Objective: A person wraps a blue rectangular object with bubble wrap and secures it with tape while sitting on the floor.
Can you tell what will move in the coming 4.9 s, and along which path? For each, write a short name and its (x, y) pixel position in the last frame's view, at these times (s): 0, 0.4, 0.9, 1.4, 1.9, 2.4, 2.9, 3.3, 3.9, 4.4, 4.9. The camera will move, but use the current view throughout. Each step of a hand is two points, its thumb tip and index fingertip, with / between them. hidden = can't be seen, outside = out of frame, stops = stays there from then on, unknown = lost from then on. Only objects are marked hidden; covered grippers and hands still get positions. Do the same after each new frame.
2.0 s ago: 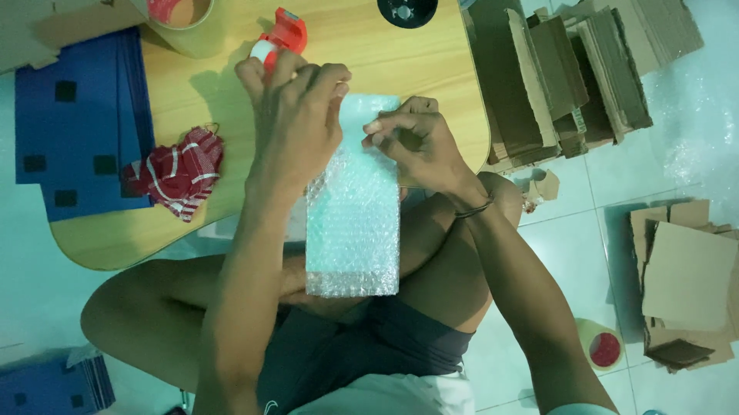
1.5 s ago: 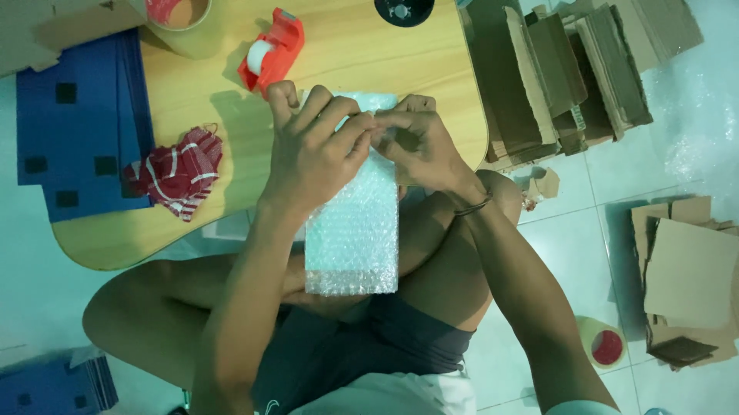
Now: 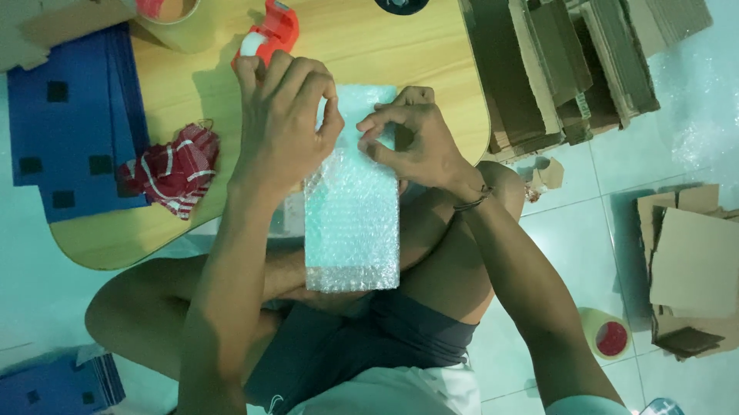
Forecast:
left hand: (331, 93)/(330, 95) (348, 112)/(347, 115) (349, 124)/(349, 114) (346, 120)/(348, 121) (346, 131)/(350, 128) (349, 132)/(354, 126) (352, 159)/(350, 128) (359, 162)/(351, 125) (364, 176)/(353, 121) (357, 151)/(350, 112) (310, 174)/(293, 146)
right hand: (366, 150)/(360, 130) (367, 160)/(389, 152) (365, 162)/(385, 152) (364, 159)/(385, 153) (362, 162)/(387, 132) (362, 161)/(359, 130) (367, 157)/(366, 122) (366, 158)/(372, 108) (363, 161)/(386, 102) (363, 157)/(386, 97) (365, 158)/(366, 97)

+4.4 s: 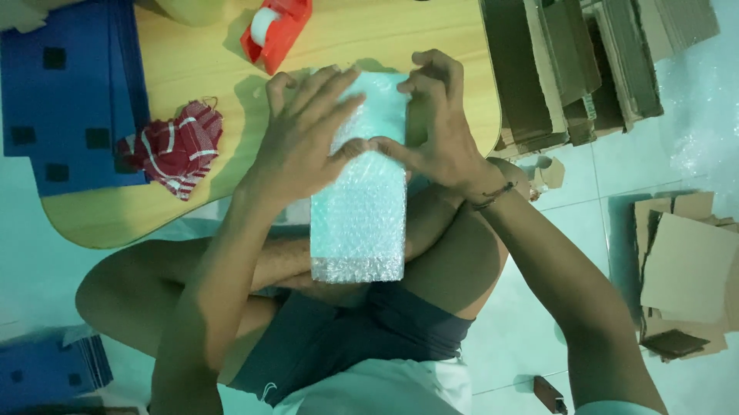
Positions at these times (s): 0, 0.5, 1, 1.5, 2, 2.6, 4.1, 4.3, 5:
bubble-wrapped light blue rectangular package: (359, 176) (357, 177) (355, 176) (354, 172) (365, 153) (366, 157) (363, 188) (368, 176) (370, 161)
left hand: (369, 137)/(362, 96) (321, 157)/(305, 126) (323, 193)/(309, 168) (300, 257)/(279, 227) (340, 254)/(325, 260) (331, 234)/(318, 210) (287, 142)/(308, 129) (337, 113)/(323, 148) (357, 80)/(368, 67)
right hand: (373, 144)/(404, 83) (375, 145)/(382, 82) (374, 148)/(365, 74) (371, 137)/(369, 85) (392, 131)/(398, 91) (424, 156)/(415, 97) (387, 152)/(402, 176) (390, 125)/(403, 158) (402, 87)/(379, 79)

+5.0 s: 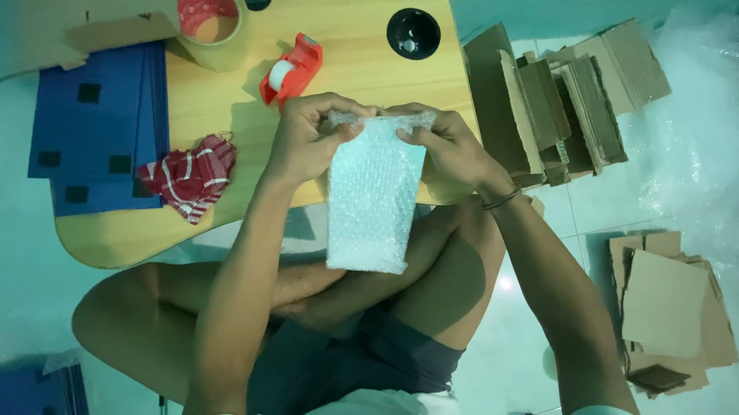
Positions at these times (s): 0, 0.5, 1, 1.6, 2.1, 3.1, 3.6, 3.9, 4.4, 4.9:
bubble-wrapped light blue rectangular package: (374, 191) (373, 198) (379, 211) (375, 220) (378, 217) (374, 217) (377, 217) (377, 217) (377, 218) (375, 224)
red tape dispenser: (292, 71) (292, 71) (292, 71) (292, 71) (292, 71) (292, 71) (292, 71) (292, 71) (318, 71) (377, 125)
left hand: (365, 123)/(375, 112) (365, 115)/(369, 115) (363, 129)/(365, 130) (357, 148)/(353, 145) (366, 168)/(358, 139) (361, 169)/(358, 147) (355, 169)/(350, 142) (334, 146)/(320, 112) (318, 98)/(299, 62) (376, 155)/(354, 111)
right hand: (403, 129)/(382, 122) (403, 130)/(389, 115) (399, 138)/(388, 129) (396, 172)/(407, 158) (406, 172)/(378, 139) (396, 169)/(368, 154) (396, 177)/(356, 142) (397, 174)/(361, 143) (392, 183)/(357, 142) (392, 181)/(373, 172)

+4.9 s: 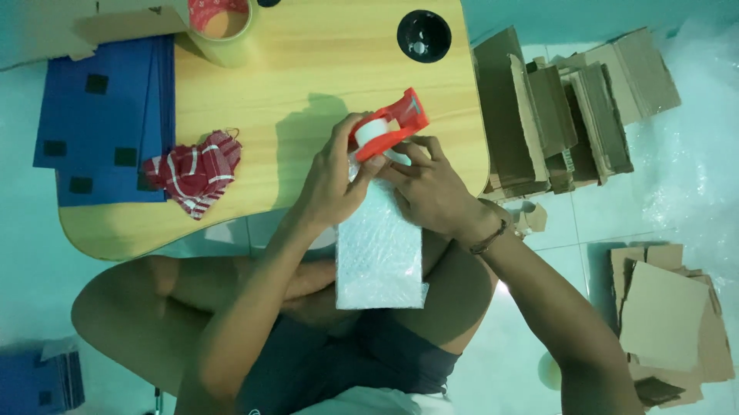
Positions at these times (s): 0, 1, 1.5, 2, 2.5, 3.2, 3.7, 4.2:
bubble-wrapped light blue rectangular package: (380, 225) (393, 227) (403, 219) stops
red tape dispenser: (387, 126) (405, 156) (408, 155) (408, 163) stops
left hand: (384, 156)/(364, 111) (389, 184)/(389, 142) (392, 175)/(394, 134) (396, 178)/(399, 141) (394, 174)/(400, 146) stops
right hand: (399, 182)/(380, 172) (416, 171)/(404, 169) (417, 166)/(426, 167) (432, 172)/(429, 144) (433, 172)/(435, 165) (460, 167)/(456, 169) (459, 173)/(463, 174) (455, 162)/(452, 167)

